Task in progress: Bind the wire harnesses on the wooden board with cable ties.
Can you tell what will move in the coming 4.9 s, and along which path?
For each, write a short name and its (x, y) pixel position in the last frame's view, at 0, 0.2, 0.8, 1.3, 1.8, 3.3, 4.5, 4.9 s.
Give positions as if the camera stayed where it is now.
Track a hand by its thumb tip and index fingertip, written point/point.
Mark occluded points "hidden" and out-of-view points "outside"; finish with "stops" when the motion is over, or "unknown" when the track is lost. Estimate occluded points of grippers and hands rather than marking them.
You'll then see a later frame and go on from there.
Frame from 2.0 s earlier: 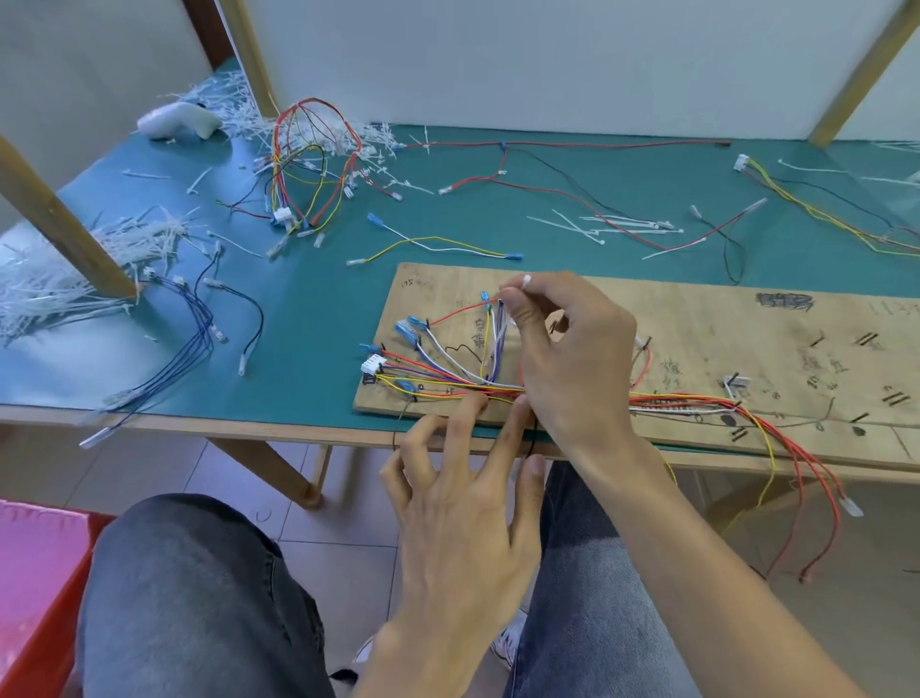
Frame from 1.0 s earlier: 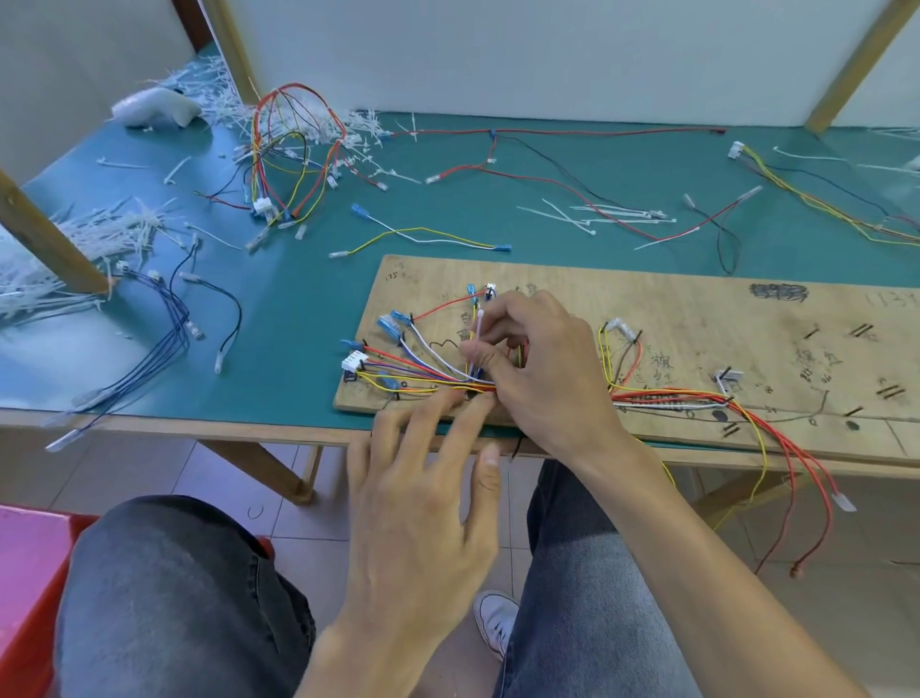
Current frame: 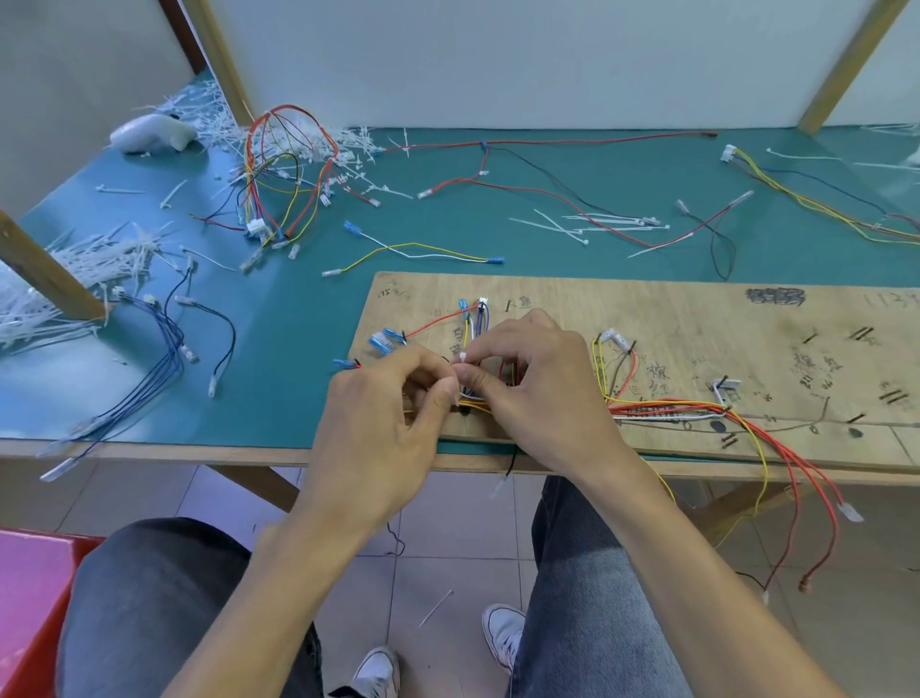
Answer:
white cable tie: (460, 366) (464, 361) (463, 371) (456, 374) (451, 377) (466, 368) (489, 369) (491, 365)
white cable tie: (561, 226) (561, 226) (561, 226) (561, 226) (561, 226) (561, 226) (575, 228) (569, 264)
left hand: (453, 382)/(457, 386) (465, 374)/(441, 366) (458, 368)/(404, 368) (448, 363)/(454, 364) (456, 352)/(459, 360) (454, 329)/(464, 340) (481, 335)/(438, 376) (498, 310)/(482, 280)
right hand: (457, 368)/(461, 363) (467, 369)/(460, 364) (468, 373)/(456, 370) (448, 382)/(452, 379) (450, 368)/(450, 388) (458, 396)/(458, 393) (632, 244)/(614, 246) (638, 227)/(594, 238)

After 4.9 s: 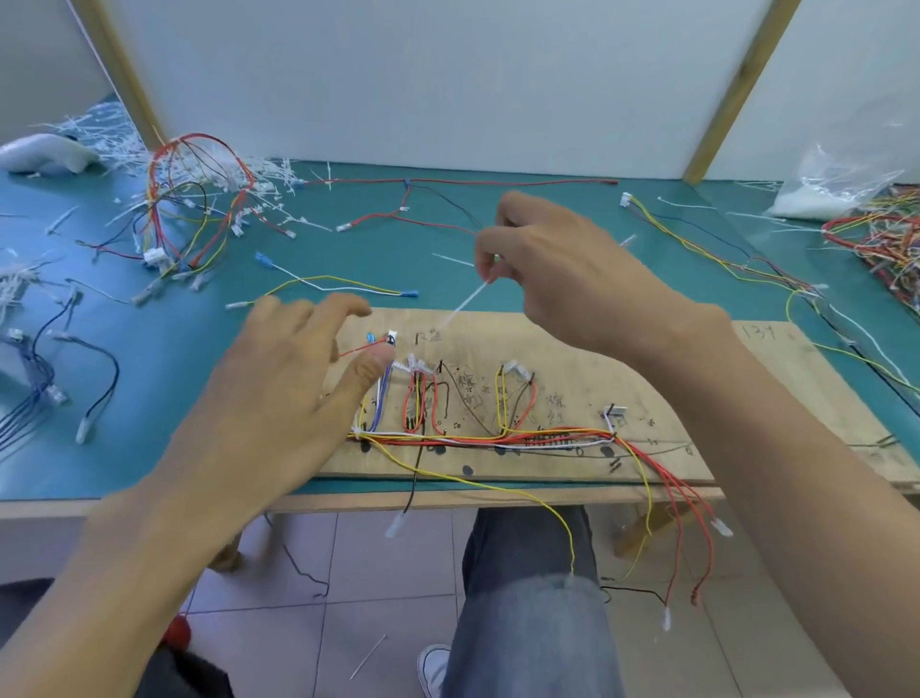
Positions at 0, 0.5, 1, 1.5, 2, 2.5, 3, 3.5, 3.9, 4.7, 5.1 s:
white cable tie: (469, 299) (420, 337) (473, 340) (486, 358) (441, 389) (422, 395) (419, 388) (414, 384) (415, 386) (422, 392) (421, 393)
left hand: (385, 347)/(377, 316) (418, 370)/(415, 398) (391, 441)/(384, 434) (405, 404)/(398, 401) (412, 409)/(404, 400) (405, 389)/(399, 395) (404, 400)/(402, 402) (402, 403)/(405, 404) (414, 405)/(405, 390) (423, 402)/(419, 403) (424, 402)/(418, 397)
right hand: (527, 266)/(488, 276) (402, 357)/(404, 359) (447, 343)/(459, 351) (463, 348)/(473, 363) (414, 381)/(437, 396) (420, 391)/(430, 385) (414, 387)/(412, 383) (425, 385)/(414, 394) (423, 384)/(417, 392) (437, 399)/(424, 403) (439, 398)/(424, 410)

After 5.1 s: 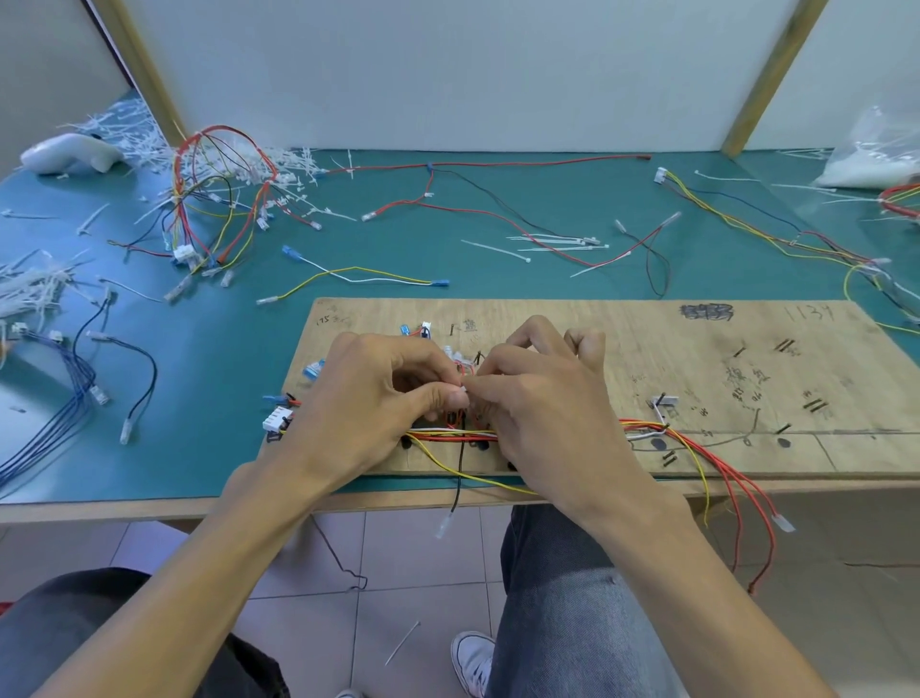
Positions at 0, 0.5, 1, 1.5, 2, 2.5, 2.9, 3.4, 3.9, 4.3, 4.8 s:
left hand: (466, 396)/(460, 391) (472, 395)/(465, 392) (466, 389)/(465, 385) (465, 397)/(475, 382) (466, 395)/(472, 382) (473, 395)/(476, 380) (470, 404)/(475, 392) (469, 408)/(461, 393) (460, 403)/(448, 385) (460, 381)/(466, 357) (455, 355)/(452, 359)
right hand: (480, 392)/(465, 404) (454, 393)/(456, 392) (465, 374)/(463, 380) (465, 381)/(470, 396) (467, 367)/(469, 387) (457, 367)/(479, 389) (478, 355)/(494, 378) (474, 363)/(486, 385) (476, 359)/(477, 391) (491, 363)/(487, 392) (500, 379)/(498, 393)

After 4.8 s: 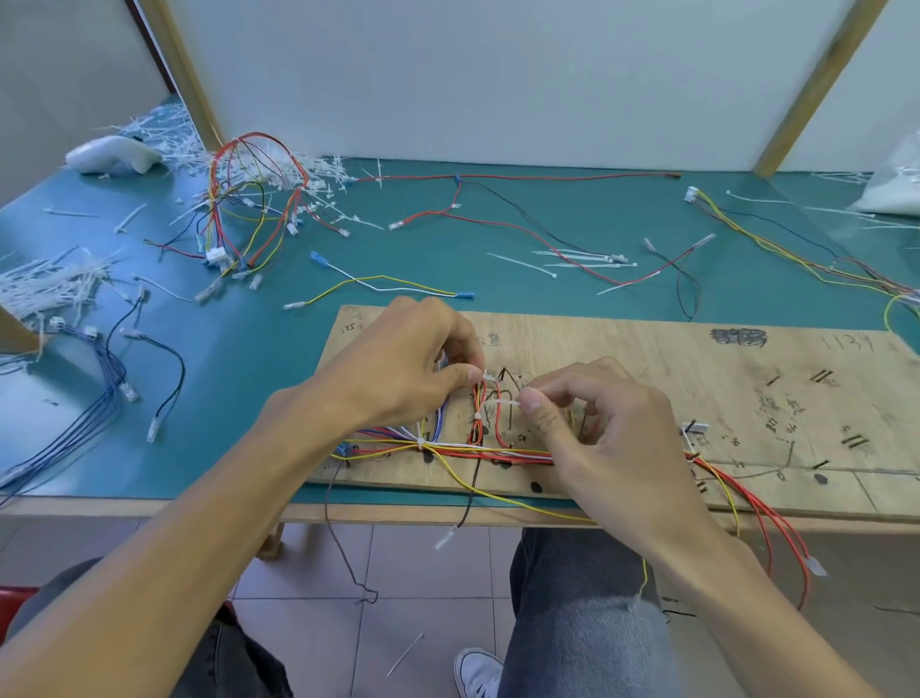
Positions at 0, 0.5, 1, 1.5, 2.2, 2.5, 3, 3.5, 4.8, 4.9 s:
white cable tie: (500, 403) (481, 401) (499, 402) (488, 404) (488, 390) stops
white cable tie: (522, 263) (522, 263) (522, 263) (522, 263) (522, 263) (508, 258) (548, 323) (552, 377) (526, 406) (529, 403)
left hand: (479, 370)/(476, 374) (481, 366)/(480, 370) (475, 413)/(496, 408) (487, 420)/(484, 412) (498, 422)/(504, 417) (469, 386)/(517, 373) (543, 364)/(536, 367) (554, 393)/(550, 387) (497, 509)/(492, 511) (496, 505)/(494, 508)
right hand: (527, 398)/(523, 412) (501, 388)/(488, 407) (516, 381)/(519, 418) (498, 384)/(497, 420) (545, 276)/(552, 278) (557, 264)/(556, 268) (557, 322)/(561, 315) (563, 357)/(556, 362) (532, 382)/(533, 379) (537, 379)/(538, 376)

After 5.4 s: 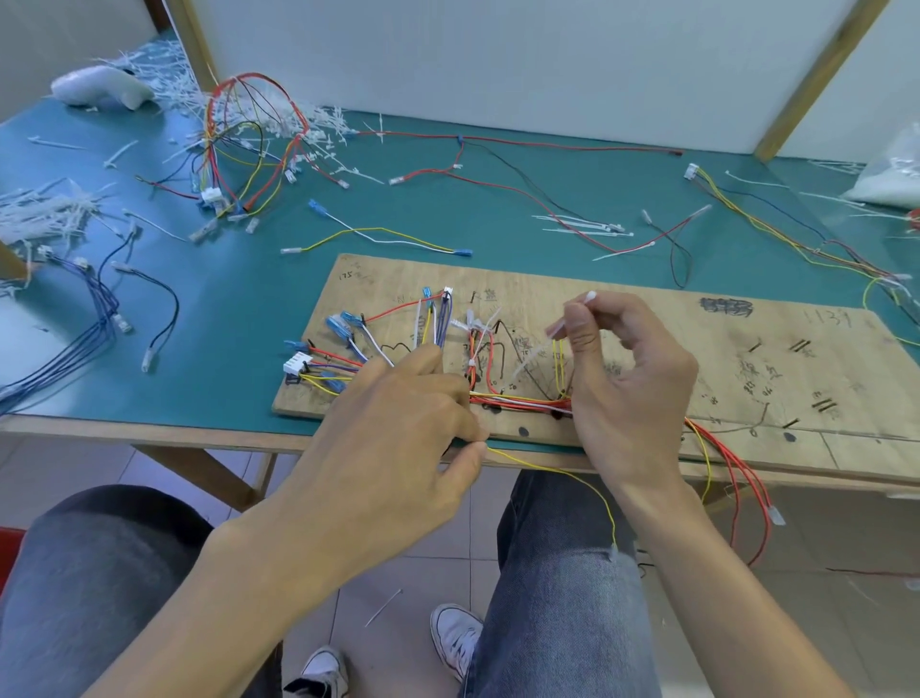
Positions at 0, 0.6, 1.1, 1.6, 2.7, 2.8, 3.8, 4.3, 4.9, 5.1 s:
white cable tie: (548, 340) (555, 340) (582, 327) (597, 321) (565, 331) (579, 324) (581, 303) (543, 346) (596, 346) (587, 320)
left hand: (490, 436)/(485, 442) (489, 439)/(476, 453) (490, 438)/(480, 442) (495, 442)/(486, 436) (480, 416)/(489, 417) (480, 409)/(492, 413) (427, 383)/(490, 369) (450, 370)/(513, 342) (514, 359)/(516, 364) (478, 345)/(490, 329)
right hand: (572, 306)/(570, 317) (578, 307)/(574, 318) (609, 296)/(599, 311) (627, 293)/(612, 310) (588, 307)/(586, 315) (599, 306)/(595, 313) (576, 300)/(562, 316) (551, 318)/(541, 335) (621, 300)/(602, 324) (592, 302)/(579, 324)

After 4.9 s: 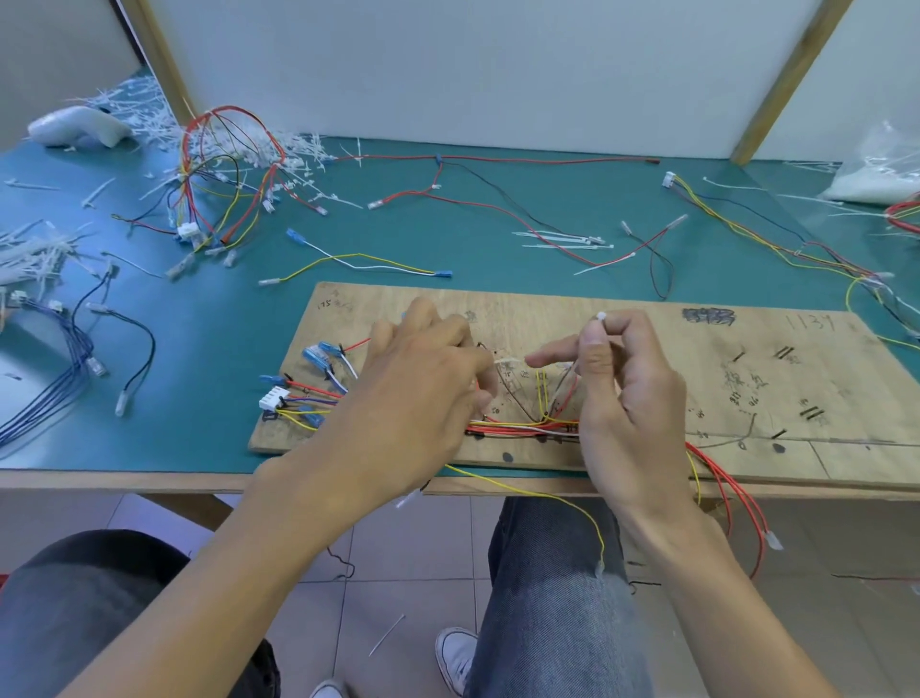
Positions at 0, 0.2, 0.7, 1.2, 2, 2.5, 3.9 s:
white cable tie: (574, 368) (564, 343) (511, 334) (530, 332) (531, 333) (492, 358) (478, 419)
left hand: (493, 384)/(496, 388) (457, 372)/(468, 354) (468, 358)/(472, 355) (486, 406)/(485, 391) (497, 380)/(487, 372) (471, 431)/(462, 431) (470, 453)/(487, 453)
right hand: (595, 322)/(579, 345) (566, 324)/(556, 346) (519, 334)/(520, 355) (532, 336)/(525, 356) (532, 340)/(522, 350) (495, 349)/(496, 345) (475, 397)/(474, 386)

